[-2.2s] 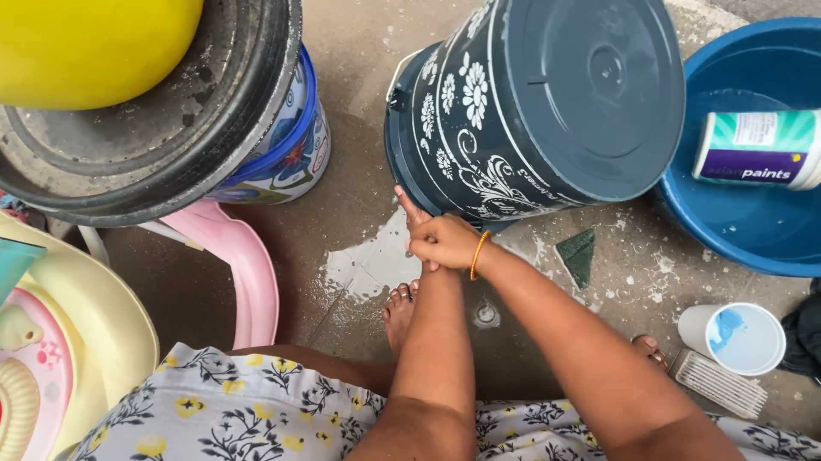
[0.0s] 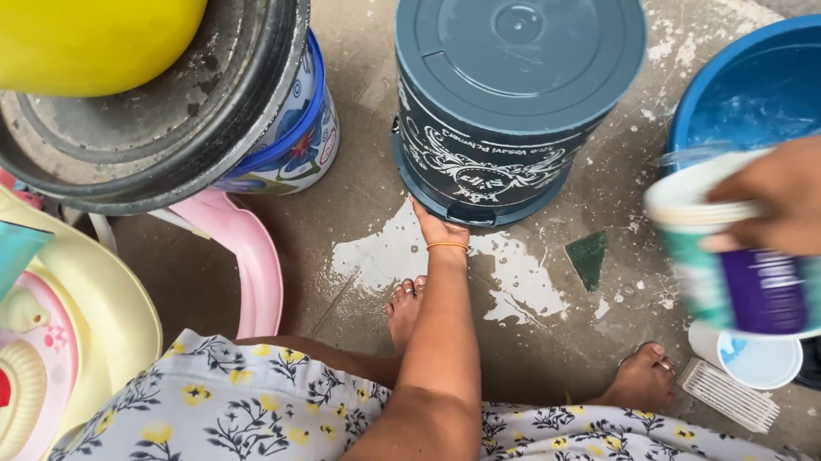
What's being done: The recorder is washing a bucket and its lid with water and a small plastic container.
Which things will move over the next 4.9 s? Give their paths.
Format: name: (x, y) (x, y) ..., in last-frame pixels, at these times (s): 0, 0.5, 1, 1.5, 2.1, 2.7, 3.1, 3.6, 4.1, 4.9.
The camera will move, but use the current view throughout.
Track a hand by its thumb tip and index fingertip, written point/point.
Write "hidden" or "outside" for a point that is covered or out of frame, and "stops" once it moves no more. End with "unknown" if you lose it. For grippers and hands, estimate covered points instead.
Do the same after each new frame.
dark teal bucket with white floral print: (507, 102) (518, 110) (529, 116) (549, 85) (655, 76) (627, 114) (666, 99) (596, 60) (538, 37) (525, 34)
small white, green and purple paint container: (731, 250) (631, 253) (708, 217) (798, 174) (798, 174) (798, 174) (798, 174) (798, 174) (706, 143) outside
left hand: (411, 195)/(433, 177) (415, 196)/(439, 179) (413, 192)/(435, 174) (390, 124)/(416, 112) (587, 30)/(514, 92) (391, 118)/(435, 111) (393, 127)/(431, 122) (391, 132)/(431, 121) (385, 144)/(419, 126) (367, 105)/(397, 94)
right hand: (725, 234)/(722, 203) (653, 273)/(635, 243) unknown

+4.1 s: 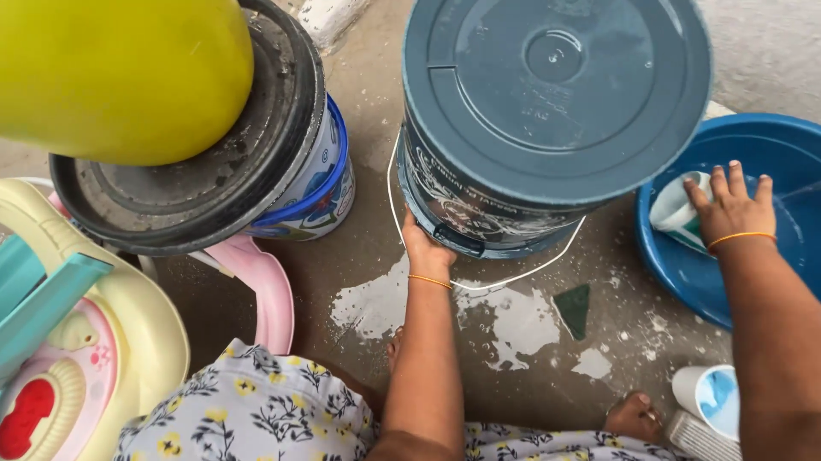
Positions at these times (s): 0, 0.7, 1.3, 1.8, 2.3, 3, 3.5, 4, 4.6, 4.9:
dark teal bucket with white floral print: (539, 122) (530, 122) (571, 128) (591, 136) (588, 136) (620, 158) (615, 160) (609, 151) (623, 163) (611, 164)
small white, green and purple paint container: (684, 211) outside (649, 397) outside (690, 445) outside (631, 432) outside (689, 457) outside
left hand: (408, 200)/(437, 187) (400, 169)/(424, 161) (420, 181)/(441, 168) (426, 184)/(452, 166) (426, 194)/(452, 175) (425, 189)/(453, 173) (432, 189)/(459, 175) (426, 198)/(453, 179) (432, 201)/(459, 183) (430, 205)/(454, 188)
right hand: (706, 204)/(688, 174) (811, 330)/(787, 294) (671, 382)/(640, 345) (645, 405)/(607, 360) (668, 420)/(630, 394) (647, 418)/(616, 394) (605, 416)/(571, 378) (643, 406)/(596, 376) (651, 423)/(619, 393) (620, 395)/(592, 366)

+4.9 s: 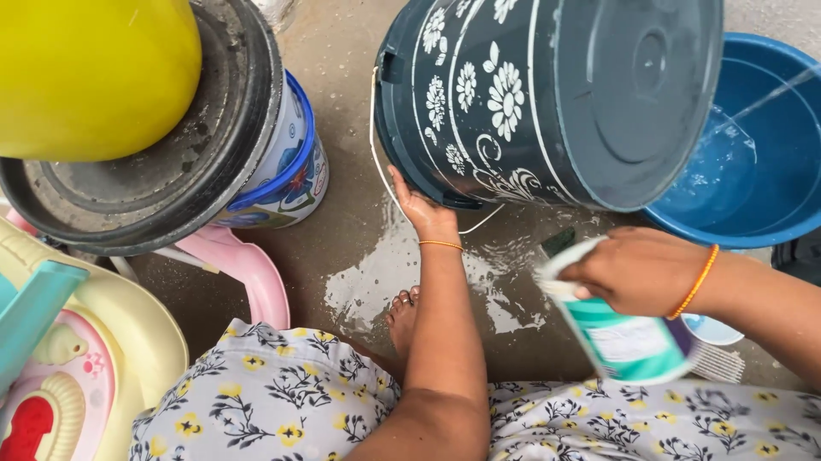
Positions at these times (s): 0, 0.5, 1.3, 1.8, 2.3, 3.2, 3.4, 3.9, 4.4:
dark teal bucket with white floral print: (549, 100) (530, 95) (527, 99) (530, 99) (528, 88) (498, 93) (492, 87) (489, 81) (495, 87)
small white, green and purple paint container: (622, 318) (649, 319) (695, 277) (730, 177) (671, 134) stops
left hand: (388, 168)/(409, 149) (383, 174)/(401, 151) (379, 176)/(395, 154) (381, 178)/(396, 156) (383, 177)/(400, 155) (370, 184)/(386, 163) (375, 188)/(388, 167) (368, 180)/(386, 156) (361, 177)/(378, 152)
right hand: (583, 300)/(557, 283) (620, 328)/(596, 311) (672, 255)/(653, 229) (749, 187)/(753, 177) (482, 241)/(469, 205) (451, 228)/(432, 200) (453, 221)/(437, 199) (509, 199)/(497, 183) (594, 183)/(593, 186)

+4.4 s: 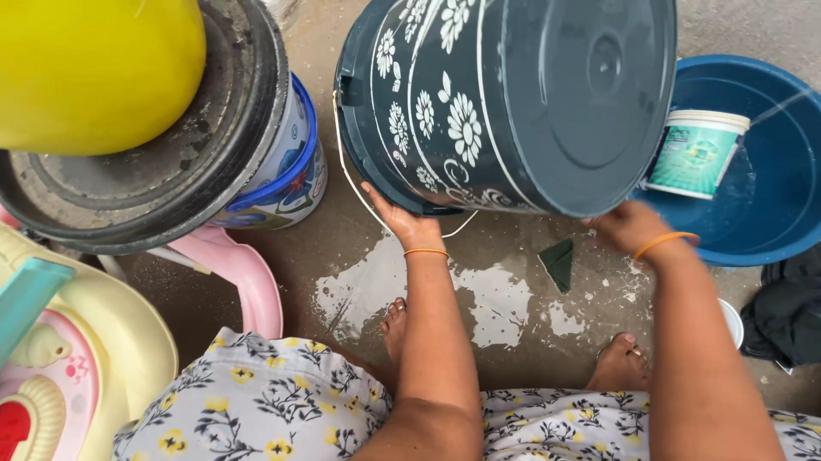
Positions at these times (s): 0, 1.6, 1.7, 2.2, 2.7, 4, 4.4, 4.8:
dark teal bucket with white floral print: (507, 102) (511, 85) (508, 84) (503, 93) (511, 101) (503, 87) (514, 99) (496, 126)
small white, green and purple paint container: (697, 154) (749, 329) (709, 333) (611, 327) (612, 329) hidden (637, 308) (720, 337)
left hand: (365, 185)/(383, 159) (379, 195)/(403, 172) (379, 195)/(403, 172) (371, 198)/(392, 176) (376, 201)/(397, 172) (371, 190)/(394, 165) (386, 144)/(406, 139) (380, 162)/(398, 157)
right hand: (599, 204)/(598, 208) (702, 308)/(670, 289) (677, 310)/(652, 290) (641, 374)/(604, 349) (601, 340)/(574, 315) unknown

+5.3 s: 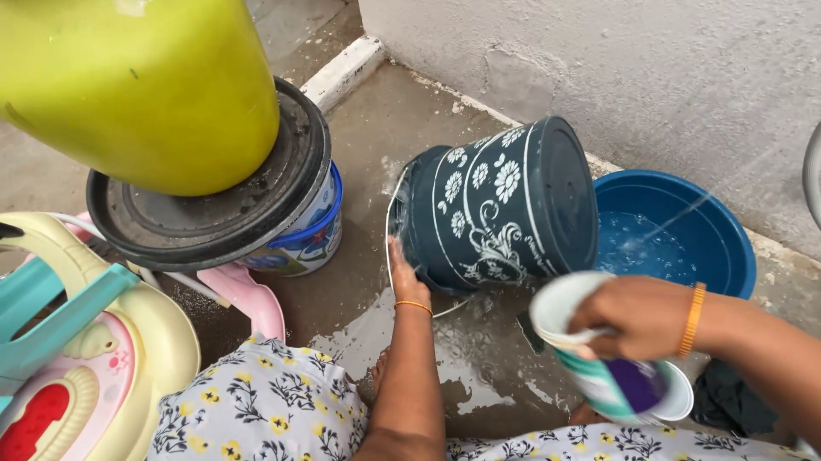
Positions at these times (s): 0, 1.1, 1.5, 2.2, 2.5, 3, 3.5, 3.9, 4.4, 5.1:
dark teal bucket with white floral print: (494, 205) (511, 305) (500, 319) (492, 279) (503, 259) (516, 233) (511, 240) (488, 225) (491, 225) (498, 227)
small white, green and purple paint container: (600, 348) (719, 308) (712, 248) (818, 338) outside (775, 287) (637, 248) (737, 225) outside (772, 260)
left hand: (387, 237)/(404, 235) (391, 268)/(415, 257) (386, 274)/(410, 264) (382, 258)/(403, 255) (398, 231)/(413, 238) (528, 190)/(489, 206) (539, 271)/(511, 281) (483, 270)/(466, 277) (531, 210)/(527, 215) (434, 231)/(407, 224)
right hand: (584, 358)/(568, 341) (687, 318)/(683, 317) (688, 293)/(679, 290) (668, 302)/(683, 308) (730, 250)/(734, 249) (728, 239)/(732, 236) (645, 264)/(640, 257) (671, 203)/(672, 204) (716, 183)/(701, 198) (733, 242)/(735, 234)

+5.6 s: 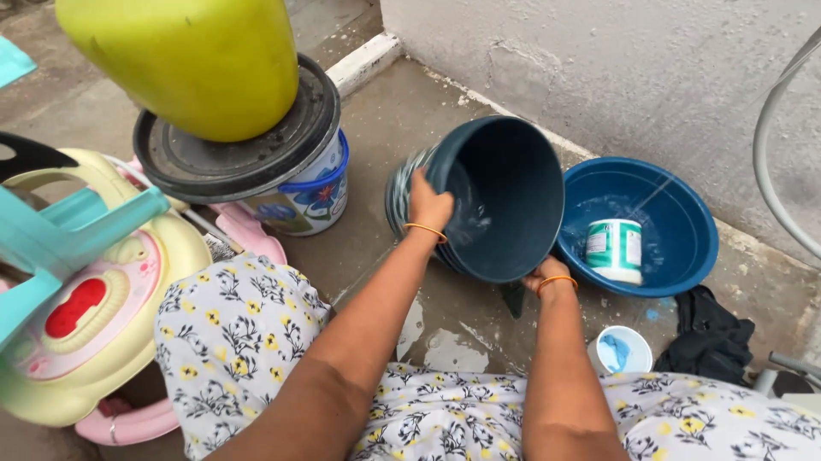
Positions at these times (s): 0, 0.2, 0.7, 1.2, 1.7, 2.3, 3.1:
dark teal bucket with white floral print: (477, 200) (483, 179) (495, 188) (522, 222) (547, 227) (509, 217) (533, 202)
left hand: (443, 195)/(424, 169) (475, 204)/(471, 158) (484, 301)/(502, 253) (490, 315)/(521, 292) (490, 316)/(522, 299) (475, 301)/(509, 274) (484, 298)/(520, 272)
right hand: (530, 248)/(523, 248) (503, 256)/(492, 258) (494, 243)/(483, 224) (512, 287)/(530, 251) (505, 279)/(529, 257) (481, 278)/(522, 253) (523, 256)/(529, 226)

